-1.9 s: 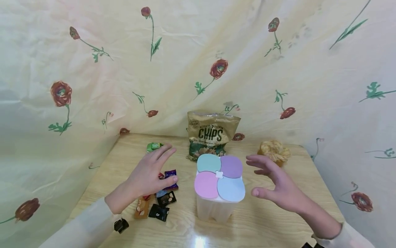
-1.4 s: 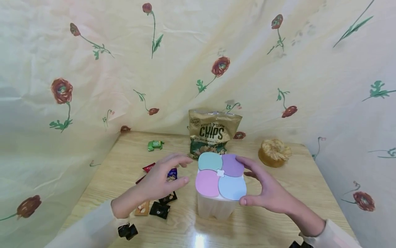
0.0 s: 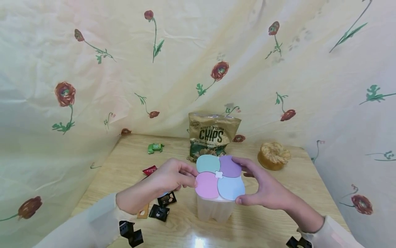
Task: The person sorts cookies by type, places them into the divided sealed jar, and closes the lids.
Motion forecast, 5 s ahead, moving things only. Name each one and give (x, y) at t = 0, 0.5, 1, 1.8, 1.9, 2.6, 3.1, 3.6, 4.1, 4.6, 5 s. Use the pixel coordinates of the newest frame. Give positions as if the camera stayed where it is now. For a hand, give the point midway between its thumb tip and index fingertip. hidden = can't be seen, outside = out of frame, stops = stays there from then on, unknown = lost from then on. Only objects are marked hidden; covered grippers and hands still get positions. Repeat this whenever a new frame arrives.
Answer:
left hand: (204, 181) (204, 182) (205, 183) (205, 179) (204, 179) (205, 181) (210, 170) (218, 163) stops

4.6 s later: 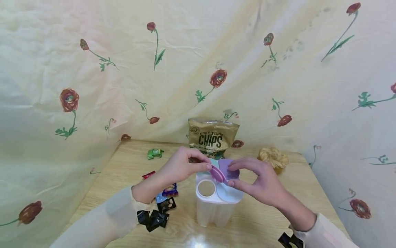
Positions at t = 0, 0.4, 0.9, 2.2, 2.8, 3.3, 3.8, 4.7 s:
red cookie packet: (152, 178) (152, 178) (152, 178) (147, 193) (147, 192) (147, 181) (180, 170) (206, 177)
left hand: (218, 166) (218, 167) (205, 165) (146, 189) (148, 190) (151, 176) (181, 165) (210, 176)

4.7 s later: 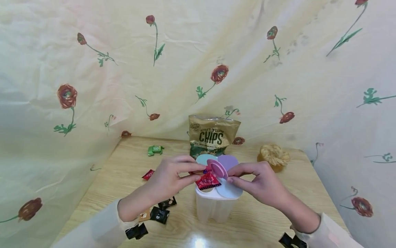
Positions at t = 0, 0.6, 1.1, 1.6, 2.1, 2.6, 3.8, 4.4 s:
left hand: (210, 175) (217, 183) (215, 183) (214, 187) (195, 168) (162, 161) (154, 167) (157, 172)

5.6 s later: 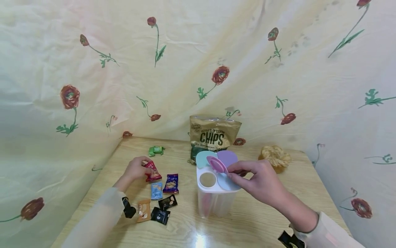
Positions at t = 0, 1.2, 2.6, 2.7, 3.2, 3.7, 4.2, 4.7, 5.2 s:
red cookie packet: (152, 171) (196, 162) (203, 173) (203, 173) (205, 173) (205, 174) (203, 173) (204, 173) (208, 176)
left hand: (158, 167) (197, 156) (212, 170) (212, 170) (215, 171) (214, 174) (207, 179) (214, 170) (216, 175)

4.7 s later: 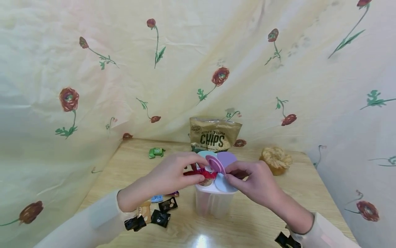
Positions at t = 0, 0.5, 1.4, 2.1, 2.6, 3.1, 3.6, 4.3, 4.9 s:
left hand: (214, 173) (216, 177) (209, 183) (208, 177) (190, 165) (173, 170) (176, 175) (178, 181) (176, 182)

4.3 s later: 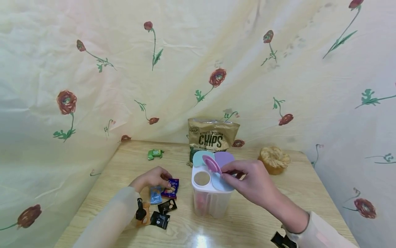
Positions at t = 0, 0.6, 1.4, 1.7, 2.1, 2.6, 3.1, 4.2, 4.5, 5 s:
purple cookie packet: (171, 187) (170, 189) (171, 179) (167, 177) (167, 170) (177, 164) (191, 169) (199, 175) stops
left hand: (177, 182) (175, 184) (175, 176) (173, 174) (172, 166) (179, 160) (189, 161) (210, 174) (212, 177) (214, 177)

